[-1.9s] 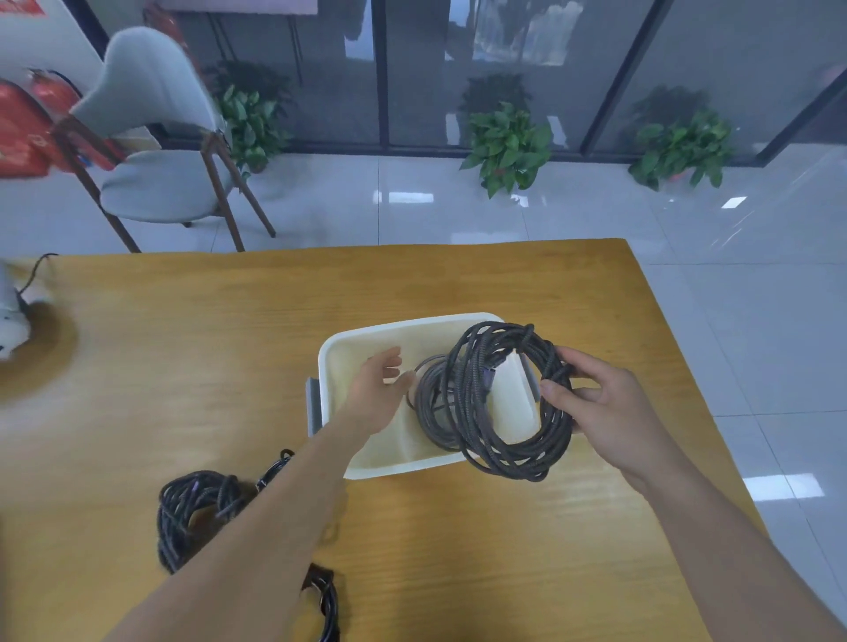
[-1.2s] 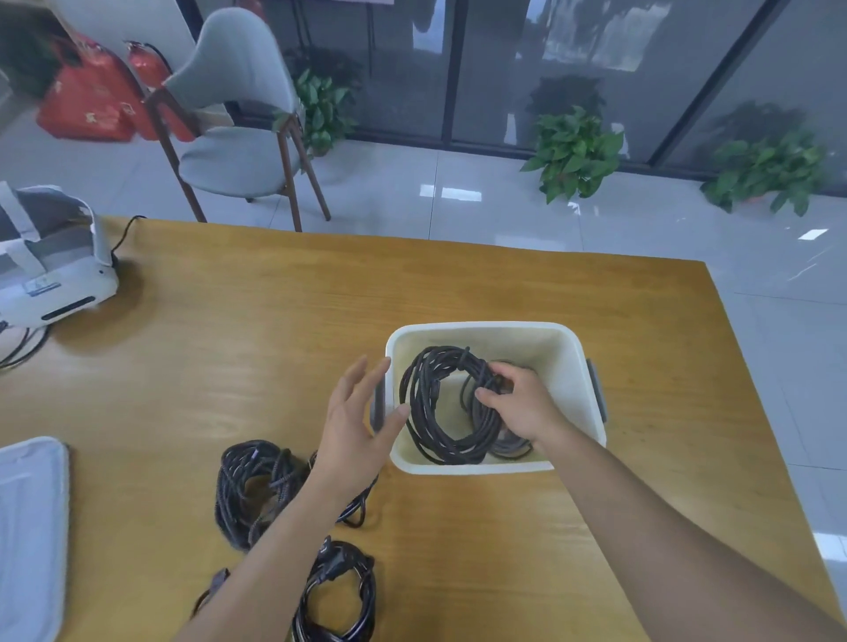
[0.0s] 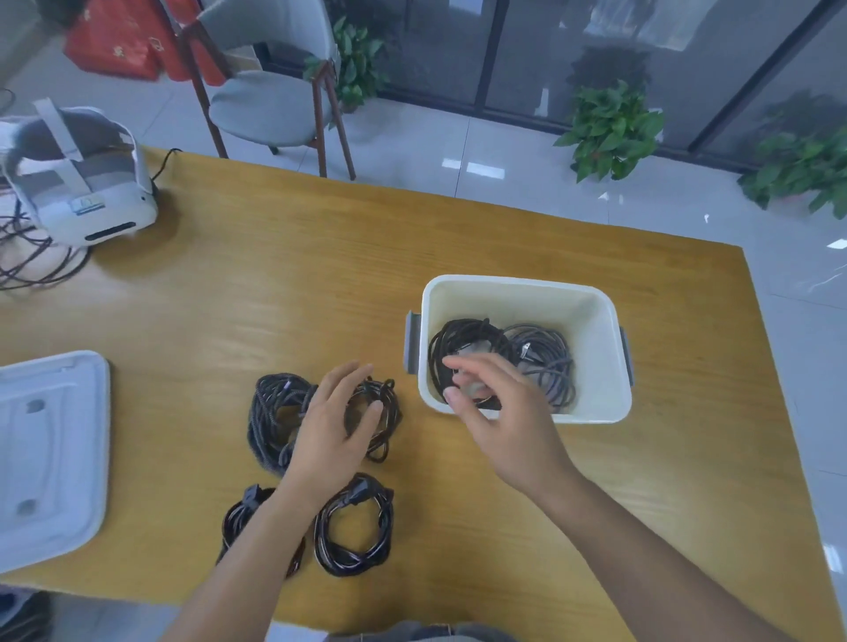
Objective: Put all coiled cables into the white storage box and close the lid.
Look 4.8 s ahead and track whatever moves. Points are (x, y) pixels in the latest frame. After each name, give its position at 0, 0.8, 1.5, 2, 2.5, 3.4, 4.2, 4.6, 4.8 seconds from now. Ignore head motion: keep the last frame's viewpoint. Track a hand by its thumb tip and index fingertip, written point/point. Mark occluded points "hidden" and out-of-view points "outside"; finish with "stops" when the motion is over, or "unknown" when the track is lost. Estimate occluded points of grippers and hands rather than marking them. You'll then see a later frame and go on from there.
black coiled power cord: (254, 527) (259, 538) (270, 517) (369, 406) (505, 343) (532, 355) (490, 356) (487, 361) (485, 362)
black coiled power cord with large plug: (353, 524) (355, 518) (368, 495) (490, 410) (596, 372) (609, 363) (560, 358) (541, 364) (538, 364)
left hand: (377, 402)/(373, 365) (241, 534)/(230, 498) (242, 505)/(245, 482) (338, 388)/(340, 364) (474, 322)/(484, 306) (542, 343)/(540, 324) (484, 360)/(489, 323) (503, 372)/(494, 307) (502, 379)/(490, 311)
right hand: (452, 388)/(445, 362) (371, 506)/(373, 478) (400, 473)/(387, 457) (535, 409)/(526, 391) (644, 380)/(637, 361) (659, 365)/(652, 346) (503, 345)/(507, 337) (528, 362)/(541, 321) (523, 366)/(536, 328)

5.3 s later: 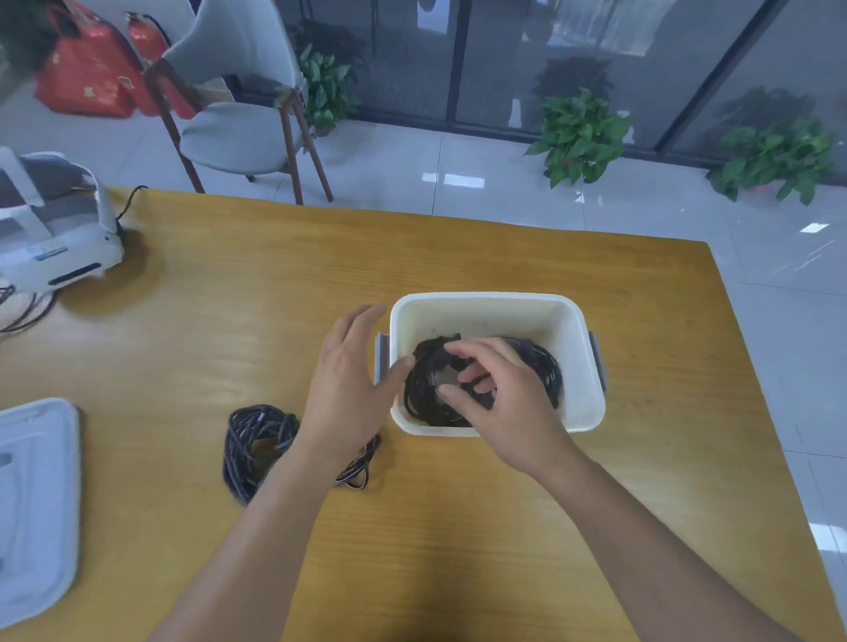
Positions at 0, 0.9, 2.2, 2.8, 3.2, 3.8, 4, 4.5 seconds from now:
gray braided cable coil: (259, 450) (267, 454) (352, 374) (431, 346) (436, 356) (452, 361) (449, 367) (455, 371)
small black cable coil: (355, 459) (333, 444) (475, 453) (560, 364) (559, 348) (559, 348) (559, 348) (522, 352)
left hand: (407, 357)/(384, 305) (245, 457)/(227, 429) (324, 375)/(310, 335) (406, 339)/(396, 303) (414, 349)/(405, 312) (434, 348)/(425, 318) (431, 358)/(411, 323) (479, 366)/(467, 311)
right hand: (443, 387)/(443, 349) (356, 452)/(383, 420) (513, 436)/(508, 406) (557, 379)/(556, 372) (564, 375)/(580, 353) (482, 351)/(490, 322) (478, 357)/(485, 331) (487, 361)/(494, 322)

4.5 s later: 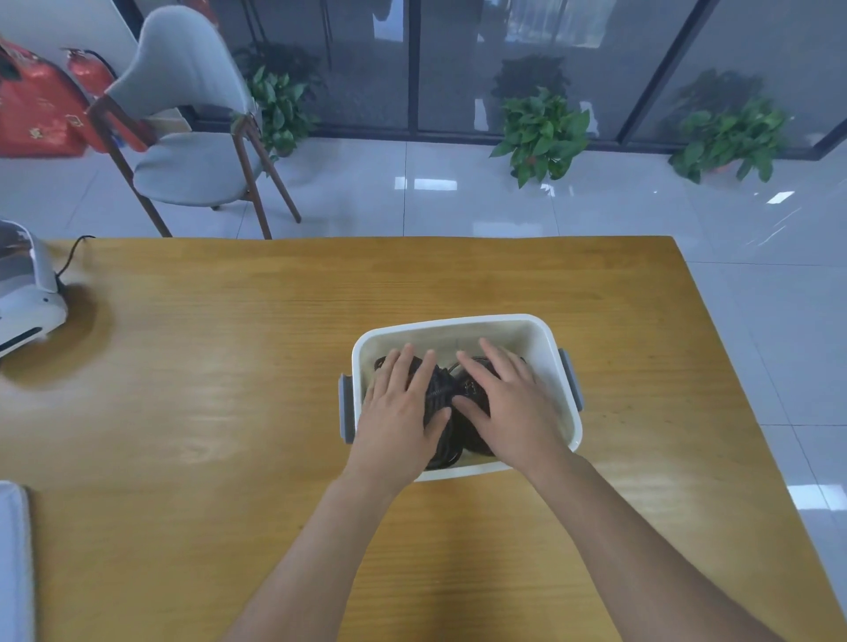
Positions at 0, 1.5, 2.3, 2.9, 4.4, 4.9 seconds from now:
gray braided cable coil: (423, 408) (396, 417) (396, 417) (396, 417) hidden hidden
small black cable coil: (479, 397) (451, 434) (451, 434) (451, 434) hidden hidden
white storage box lid: (13, 563) (13, 563) (30, 569) (80, 488) (446, 372) (455, 392)
left hand: (446, 402)/(428, 344) (102, 580)/(51, 544) outside outside (312, 311)/(331, 298) (376, 366)/(390, 337)
right hand: (454, 393)/(459, 350) (129, 544)/(118, 489) outside/(26, 600) (104, 568)/(94, 516) (568, 339)/(565, 322) (550, 361)/(547, 330)

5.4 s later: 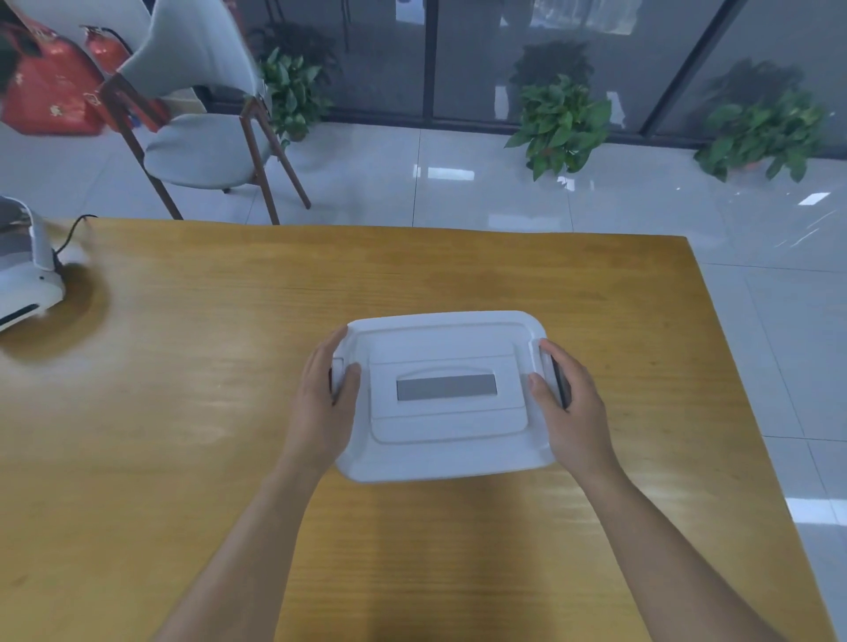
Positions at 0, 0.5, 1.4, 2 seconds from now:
white storage box lid: (446, 394) (449, 400) (453, 377) (477, 240)
white storage box: (450, 475) (450, 475) (450, 458) (468, 314)
left hand: (350, 366)/(342, 329) (363, 407)/(319, 355) (405, 385)/(386, 342) (438, 247)/(422, 216)
right hand: (535, 377)/(539, 344) (534, 394)/(567, 350) (506, 390)/(524, 346) (516, 259)/(535, 230)

